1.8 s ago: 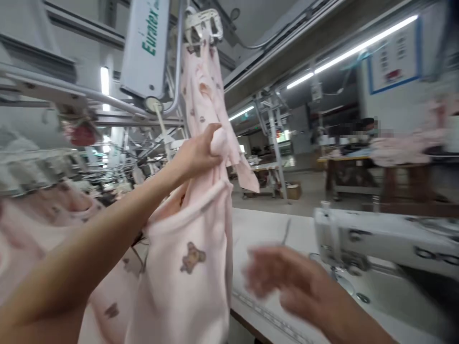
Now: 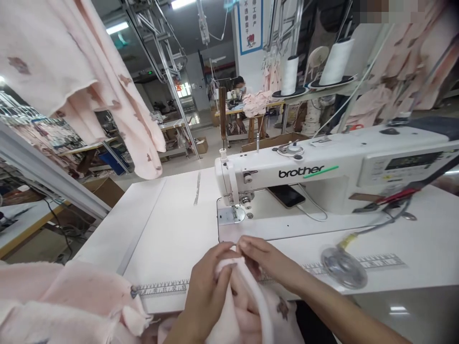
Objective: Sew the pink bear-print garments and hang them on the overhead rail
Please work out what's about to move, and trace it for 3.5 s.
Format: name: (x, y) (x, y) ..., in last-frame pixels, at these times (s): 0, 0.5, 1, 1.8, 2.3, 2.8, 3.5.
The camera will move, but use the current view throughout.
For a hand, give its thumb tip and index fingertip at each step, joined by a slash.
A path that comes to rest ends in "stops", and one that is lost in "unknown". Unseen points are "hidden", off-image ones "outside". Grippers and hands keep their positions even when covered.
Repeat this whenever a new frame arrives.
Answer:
pink bear-print garment: (247, 308) (240, 300) (240, 281) (242, 269) (242, 266) (245, 278) (246, 274)
left hand: (228, 261)/(231, 245) (234, 253)/(235, 236) (233, 222)/(235, 222) (230, 213)/(234, 215) (229, 213)/(233, 215) (229, 211)/(232, 209) (230, 209)/(232, 204)
right hand: (240, 247)/(242, 263) (242, 250)/(237, 259) (240, 222)/(244, 226) (243, 212)/(247, 218) (243, 213)/(246, 218) (248, 212)/(247, 214) (247, 205)/(245, 206)

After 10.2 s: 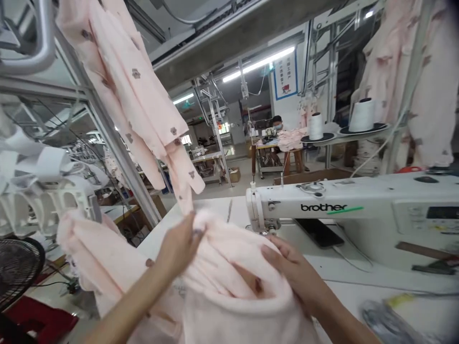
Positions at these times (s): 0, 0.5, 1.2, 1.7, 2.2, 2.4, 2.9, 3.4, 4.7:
pink bear-print garment: (237, 291) (263, 302) (266, 309) (260, 304) (261, 291) (264, 292) (267, 301) (268, 300) (268, 307)
left hand: (203, 228)/(203, 218) (258, 256)/(258, 266) (255, 272)/(261, 266) (246, 264)/(252, 253) unknown
right hand: (256, 244)/(248, 246) (288, 275)/(278, 277) (262, 259)/(267, 264) (256, 256)/(257, 271) (263, 251)/(257, 259) (268, 242)/(267, 248) (271, 243)/(272, 246) (277, 244)/(277, 246) (275, 238)/(274, 242)

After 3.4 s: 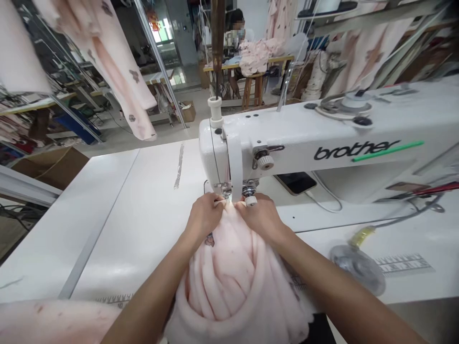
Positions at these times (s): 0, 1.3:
left hand: (221, 203)/(224, 206) (219, 195)/(221, 189)

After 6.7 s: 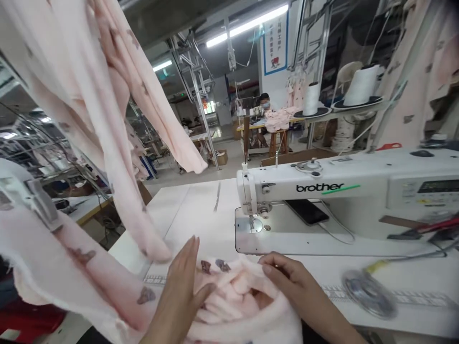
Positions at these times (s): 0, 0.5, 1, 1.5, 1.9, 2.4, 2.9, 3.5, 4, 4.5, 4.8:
pink bear-print garment: (240, 306) (268, 306) (264, 321) (261, 310) (255, 304) (256, 297) (255, 285) (258, 284) (259, 282) (257, 289) (258, 289)
left hand: (205, 277)/(199, 240) (268, 260)/(276, 264) (263, 276)/(268, 251) (255, 268)/(246, 235) (244, 244)/(242, 225) (252, 246)/(258, 236) (250, 227)/(252, 232) (249, 222)/(251, 226) (248, 221)/(250, 223) (248, 219)/(251, 221) (248, 216)/(251, 215)
right hand: (262, 262)/(259, 270) (287, 258)/(276, 251) (272, 267)/(279, 272) (262, 269)/(273, 274) (272, 250)/(269, 253) (263, 246)/(255, 252) (261, 230)/(263, 231) (266, 225)/(263, 225) (266, 225)/(263, 226) (264, 221)/(263, 224) (263, 221)/(262, 224)

